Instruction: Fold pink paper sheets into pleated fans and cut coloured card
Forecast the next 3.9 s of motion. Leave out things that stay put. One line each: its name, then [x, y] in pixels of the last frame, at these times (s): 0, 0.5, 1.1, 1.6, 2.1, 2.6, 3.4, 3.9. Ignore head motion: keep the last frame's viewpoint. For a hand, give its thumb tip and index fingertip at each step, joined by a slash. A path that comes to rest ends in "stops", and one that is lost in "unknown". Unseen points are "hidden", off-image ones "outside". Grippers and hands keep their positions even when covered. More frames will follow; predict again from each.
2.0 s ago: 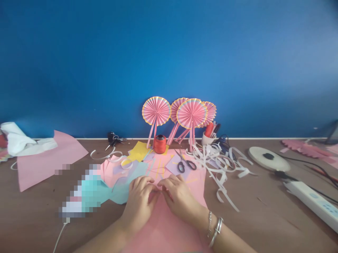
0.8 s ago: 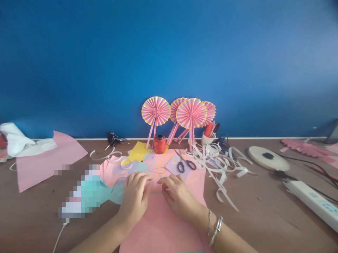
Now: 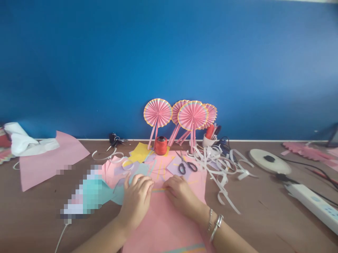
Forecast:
pink paper sheet with yellow and blue edges: [163, 218] [165, 217] [165, 214] [167, 215] [172, 217] stops
left hand: [148, 185]/[153, 186] [152, 203]/[159, 206] [151, 204]/[163, 193] [158, 207]/[167, 201] [161, 208]/[176, 196] [168, 196]/[180, 186] [170, 196]/[181, 188] [173, 197]/[181, 190]
right hand: [170, 190]/[163, 190] [168, 181]/[167, 184] [149, 160]/[146, 162] [157, 148]/[154, 149] [190, 183]/[186, 181] [190, 183]/[187, 180] [191, 184]/[187, 182] [194, 187]/[187, 183]

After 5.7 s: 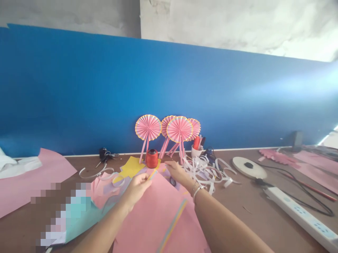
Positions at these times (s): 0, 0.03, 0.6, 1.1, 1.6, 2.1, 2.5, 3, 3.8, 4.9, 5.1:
pink paper sheet with yellow and blue edges: [154, 211] [155, 211] [156, 177] [157, 185] [158, 186] [158, 185] [158, 185] [158, 185] [158, 186] [160, 182] [162, 182]
left hand: [153, 182]/[151, 185] [153, 182]/[151, 185] [143, 161]/[144, 161] [135, 214]/[145, 210] [141, 211]/[142, 218] [142, 207]/[141, 214] [141, 205]/[141, 212] [146, 209]/[160, 206] [140, 212]/[150, 213] [141, 200]/[142, 200] [139, 191]/[136, 195]

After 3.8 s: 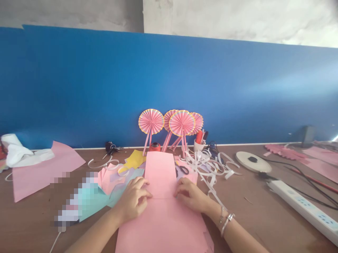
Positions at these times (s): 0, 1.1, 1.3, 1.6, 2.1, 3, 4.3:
pink paper sheet with yellow and blue edges: [160, 176] [161, 171] [163, 171] [159, 172] [155, 164] [159, 178] [158, 177]
left hand: [143, 199]/[152, 200] [144, 186]/[145, 187] [142, 178]/[139, 181] [156, 172]/[156, 187] [152, 189]/[154, 187] [146, 193]/[144, 199] [139, 194]/[148, 201]
right hand: [183, 196]/[176, 199] [184, 185]/[180, 187] [186, 184]/[182, 186] [176, 192]/[170, 190] [171, 187]/[168, 186] [180, 196]/[180, 201] [178, 197]/[175, 204]

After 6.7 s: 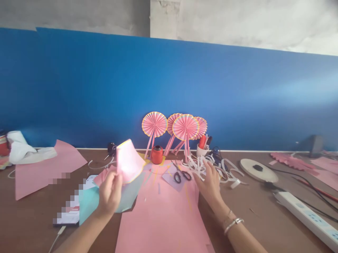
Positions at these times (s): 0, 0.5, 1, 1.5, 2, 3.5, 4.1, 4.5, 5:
pink paper sheet with yellow and blue edges: [129, 161] [150, 166] [149, 165] [151, 166] [154, 169] [158, 184] stops
left hand: [123, 175]/[124, 171] [137, 184]/[143, 182] [138, 185]/[144, 182] [138, 185]/[144, 182] [140, 188]/[148, 182] [145, 198]/[144, 205] [145, 196]/[143, 202] [152, 201]/[159, 200] [134, 194]/[143, 198]
right hand: [197, 171]/[200, 164] outside [173, 212]/[164, 198] [168, 213]/[162, 203] [170, 197]/[170, 180] [177, 197]/[175, 201] [177, 197]/[173, 197] [175, 199]/[167, 200] [175, 200]/[176, 206]

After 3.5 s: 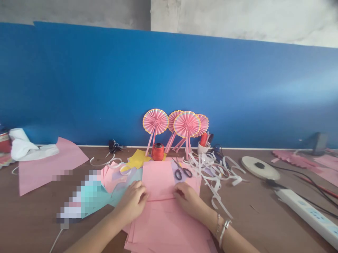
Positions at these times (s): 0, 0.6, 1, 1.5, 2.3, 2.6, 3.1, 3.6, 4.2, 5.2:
pink paper sheet with yellow and blue edges: [158, 181] [158, 180] [158, 180] [159, 180] [132, 175] [165, 179] [156, 176] [140, 169] [121, 161] hidden
left hand: [146, 194]/[145, 201] [146, 193]/[144, 198] [153, 197]/[160, 196] [135, 190]/[144, 195] [141, 193]/[147, 191] [147, 194]/[156, 184] [139, 178]/[142, 179] unknown
right hand: [178, 193]/[176, 198] [178, 193]/[174, 194] [176, 195]/[168, 196] [176, 196]/[176, 202] [172, 202]/[165, 197] [167, 208]/[160, 205] [182, 188]/[176, 173] [163, 178]/[161, 158] [145, 173]/[146, 173] [202, 158]/[201, 153]

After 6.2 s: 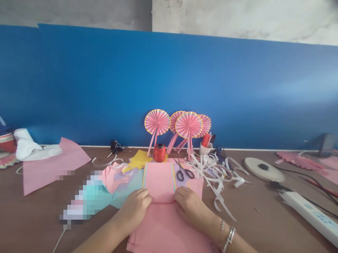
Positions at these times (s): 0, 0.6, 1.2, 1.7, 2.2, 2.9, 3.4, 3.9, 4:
left hand: [147, 200]/[151, 208] [145, 194]/[148, 197] [148, 196]/[157, 196] [139, 192]/[142, 202] [157, 191]/[154, 202] [157, 199]/[159, 201] [151, 200]/[152, 207] [148, 194]/[152, 198] [147, 194]/[152, 198]
right hand: [179, 201]/[175, 205] [178, 196]/[176, 198] [179, 198]/[170, 196] [179, 201]/[176, 206] [171, 201]/[164, 203] [168, 204]/[165, 203] [178, 203]/[171, 204] [178, 195]/[175, 197] [178, 195]/[174, 197]

